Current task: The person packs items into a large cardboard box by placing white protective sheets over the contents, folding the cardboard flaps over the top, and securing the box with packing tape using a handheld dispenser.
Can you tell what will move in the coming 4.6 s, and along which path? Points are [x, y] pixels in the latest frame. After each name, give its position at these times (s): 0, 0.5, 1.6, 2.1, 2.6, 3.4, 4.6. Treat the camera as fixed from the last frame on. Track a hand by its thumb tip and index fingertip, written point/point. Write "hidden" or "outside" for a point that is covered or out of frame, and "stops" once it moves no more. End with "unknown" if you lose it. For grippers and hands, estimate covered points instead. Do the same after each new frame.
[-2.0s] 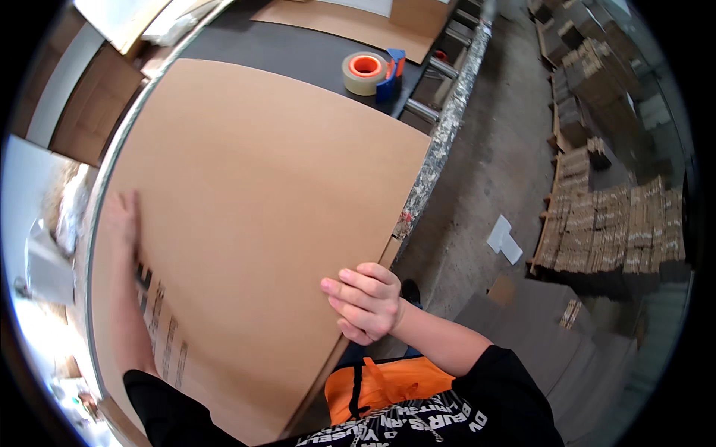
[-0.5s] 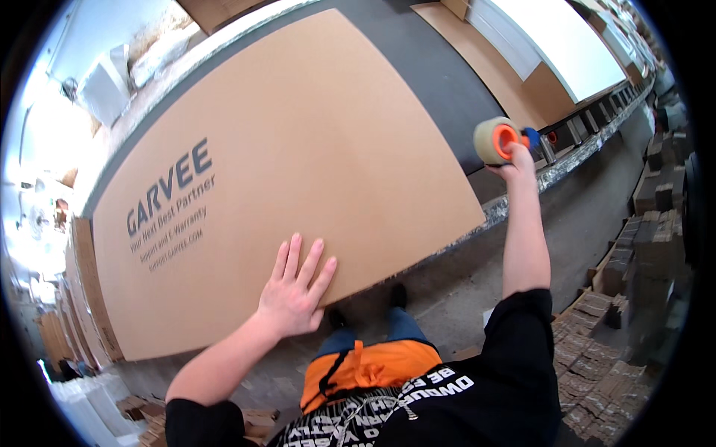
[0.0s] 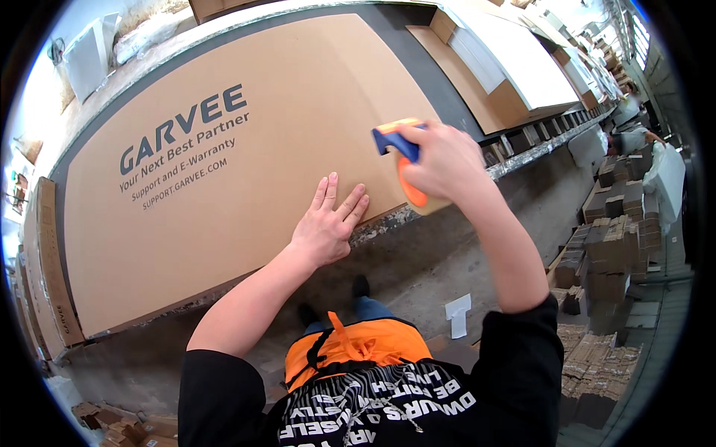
blue and orange tape dispenser: [412, 165] [396, 252] [202, 324] [234, 339] [123, 307] [97, 365] [98, 381]
left hand: [341, 234]/[362, 200] [339, 233]/[360, 204] [216, 287]/[217, 265] [192, 300]/[184, 266] [161, 306]/[155, 285] [135, 321]/[120, 303] [110, 328]/[119, 317]
right hand: [417, 168]/[409, 140] [387, 246]/[391, 236] [270, 300]/[276, 284] [268, 315]/[274, 297] [150, 272]/[157, 248] [140, 351]/[140, 333] [161, 369]/[125, 363]

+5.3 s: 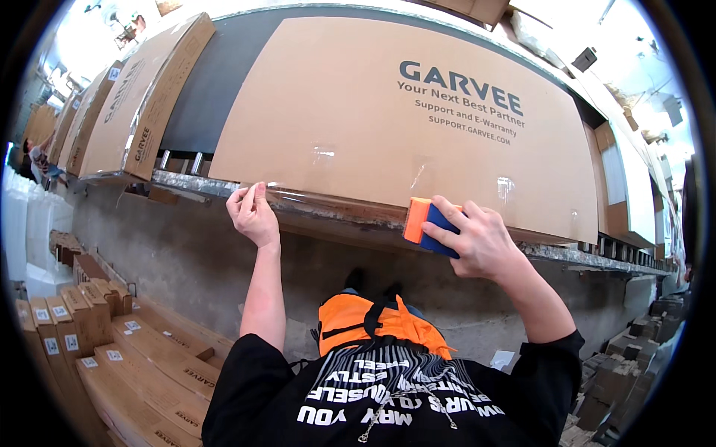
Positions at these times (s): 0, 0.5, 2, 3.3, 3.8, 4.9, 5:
large GARVEE cardboard box: [420, 121] [420, 121] [420, 121] [391, 121] [425, 86] [409, 114] [412, 117]
blue and orange tape dispenser: [434, 228] [406, 201] [546, 259] [499, 108] stops
left hand: [261, 185]/[257, 185] [246, 177]/[232, 178] [522, 231]/[530, 198] [259, 174]/[259, 157] [281, 54]/[260, 54] [464, 215]/[445, 176] [459, 219]/[440, 179]
right hand: [459, 250]/[431, 228] [441, 247]/[421, 219] [518, 277]/[518, 267] [559, 243]/[568, 240] [465, 180]/[495, 200] [537, 114]/[537, 122] [538, 120]/[538, 128]

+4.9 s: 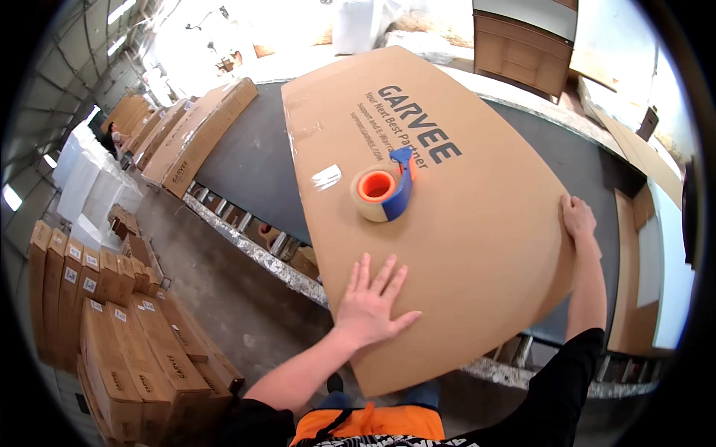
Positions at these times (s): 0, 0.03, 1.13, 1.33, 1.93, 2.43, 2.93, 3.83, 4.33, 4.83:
large GARVEE cardboard box: [420, 196] [420, 200] [406, 211] [382, 203] [371, 190] [358, 187] stops
blue and orange tape dispenser: [383, 188] [383, 188] [383, 188] [383, 188] [383, 188] [283, 194] [409, 338] [390, 412] [417, 393] [426, 275]
left hand: [416, 316]/[402, 269] [408, 320]/[394, 271] [313, 308]/[317, 283] [318, 309]/[307, 276] [361, 330]/[379, 275] [382, 327]/[398, 284] [393, 318]/[420, 270] [393, 321]/[444, 288] [391, 327]/[420, 323] [397, 316]/[409, 296]
right hand: [567, 196]/[571, 207] [568, 203]/[571, 214] [465, 339]/[495, 334] [476, 397]/[487, 391] [459, 313]/[485, 306] [301, 194]/[329, 184] [437, 324]/[461, 321] [411, 420]/[426, 395] [452, 400]/[448, 357] [449, 306]/[469, 281]

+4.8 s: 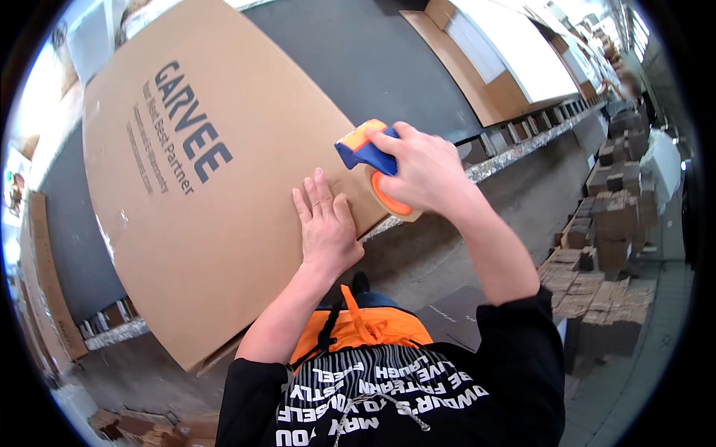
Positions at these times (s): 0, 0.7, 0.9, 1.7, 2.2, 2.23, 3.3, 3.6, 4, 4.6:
blue and orange tape dispenser: [380, 168] [416, 273] [386, 285] [196, 336] [245, 341] [243, 332] [368, 306] [315, 299] [242, 350] [162, 386]
left hand: [347, 227]/[342, 204] [350, 232]/[379, 179] [349, 230]/[374, 170] [230, 335]/[181, 297] [227, 333]/[233, 317] [227, 333]/[234, 318] [351, 218]/[339, 156] [346, 240]/[338, 227] [291, 277]/[288, 269] [195, 355]/[201, 341]
right hand: [393, 180]/[385, 150] [418, 286]/[417, 260] [374, 252]/[378, 245] [226, 346]/[211, 311] [259, 364]/[265, 349] [257, 357]/[261, 342] [377, 314]/[356, 285] [315, 310]/[321, 270] [252, 353]/[261, 318] [165, 389]/[172, 369]

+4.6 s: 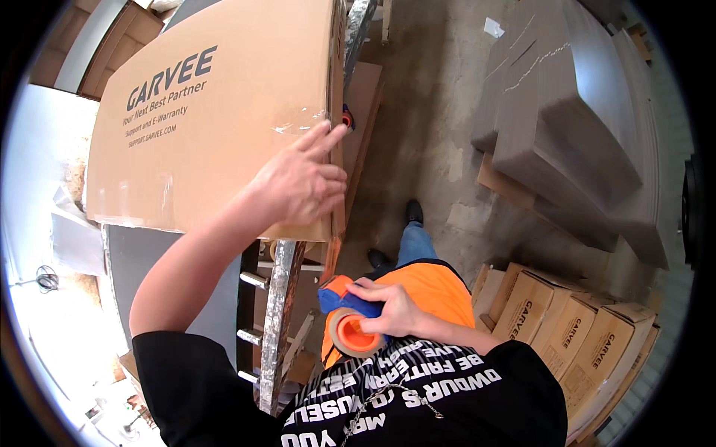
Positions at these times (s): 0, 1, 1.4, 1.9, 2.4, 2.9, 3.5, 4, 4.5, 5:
large GARVEE cardboard box: [207, 123] [207, 123] [207, 123] [204, 107] [195, 131] stops
blue and orange tape dispenser: [351, 317] [285, 284] [412, 224] [416, 52] [345, 14] [381, 16] [413, 31] outside outside outside
left hand: [343, 199]/[336, 188] [323, 254]/[343, 209] [334, 269]/[333, 245] [340, 12]/[313, 0] [313, 8]/[277, 5] [304, 8]/[294, 24] [301, 13]/[276, 16] [297, 19]/[268, 10] outside outside
right hand: [360, 323]/[346, 286] [303, 299]/[291, 283] [417, 239]/[403, 214] [426, 56]/[411, 40] [348, 7]/[324, 21] [397, 9]/[371, 21] [413, 27]/[393, 43] outside outside outside

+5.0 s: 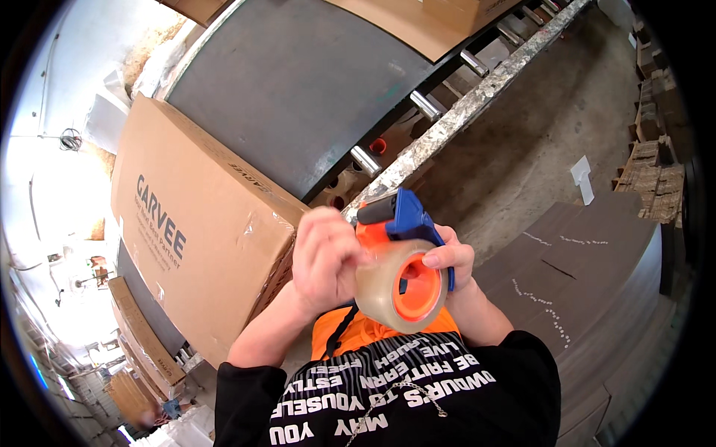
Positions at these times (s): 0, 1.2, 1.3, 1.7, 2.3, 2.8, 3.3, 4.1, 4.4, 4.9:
large GARVEE cardboard box: [196, 223] [196, 223] [196, 223] [196, 223] [196, 223] [183, 248] [167, 277] [179, 252] [177, 251] [172, 251]
blue and orange tape dispenser: [401, 263] [322, 238] [335, 247] [313, 297] [360, 276] [299, 245] [232, 372] [185, 191] stops
left hand: [362, 241]/[357, 249] [293, 278]/[255, 234] [292, 279]/[254, 236] [285, 284]/[242, 241] [233, 211]/[229, 199] [230, 349]/[220, 350] [170, 372]/[171, 376] [208, 357]/[225, 376] [195, 349]/[210, 365] [170, 304]/[175, 310]
right hand: [428, 255]/[385, 229] [316, 223]/[296, 217] [330, 233]/[310, 228] [315, 288]/[304, 276] [367, 279]/[354, 238] [285, 273]/[270, 237] [218, 378]/[213, 367] [207, 92]/[216, 94] [230, 90]/[238, 91] [239, 354]/[240, 352]

